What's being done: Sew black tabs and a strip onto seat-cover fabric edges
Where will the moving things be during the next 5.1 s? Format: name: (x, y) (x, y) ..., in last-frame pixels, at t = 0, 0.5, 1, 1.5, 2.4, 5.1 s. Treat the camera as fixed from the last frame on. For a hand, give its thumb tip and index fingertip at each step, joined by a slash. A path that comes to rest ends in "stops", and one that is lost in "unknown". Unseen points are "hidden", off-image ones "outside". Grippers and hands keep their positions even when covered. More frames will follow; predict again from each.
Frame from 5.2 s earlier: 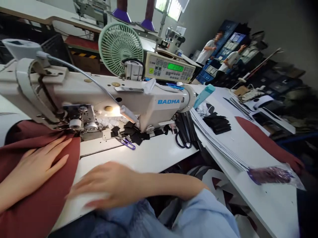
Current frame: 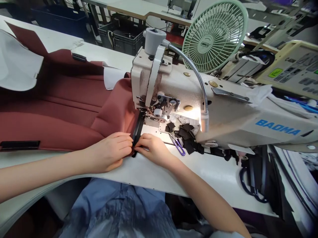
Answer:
maroon seat cover: (65, 102) (69, 105) (73, 106) (75, 107) (72, 106) (59, 96)
long black strip: (140, 127) (139, 126) (140, 126) (139, 128) (140, 127) (113, 107)
left hand: (124, 156)/(128, 155) (124, 148)/(128, 149) (124, 150)/(128, 151) (123, 152)/(128, 153) (126, 154)/(137, 147) (120, 145)/(124, 144)
right hand: (136, 149)/(135, 149) (137, 148)/(135, 147) (139, 146)/(138, 151) (135, 149)/(135, 152) (135, 159)/(134, 160) unknown

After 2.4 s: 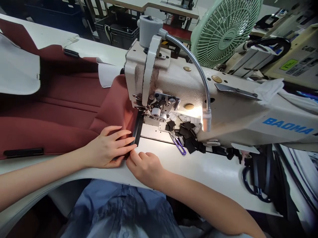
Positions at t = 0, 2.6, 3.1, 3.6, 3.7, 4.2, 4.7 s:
maroon seat cover: (65, 106) (52, 95) (54, 97) (58, 90) (70, 91) (71, 87) (73, 87)
long black strip: (139, 127) (109, 106) (109, 105) (109, 103) (119, 102) stops
left hand: (124, 154)/(135, 147) (118, 147)/(122, 144) (118, 147)/(123, 143) (119, 148)/(121, 146) stops

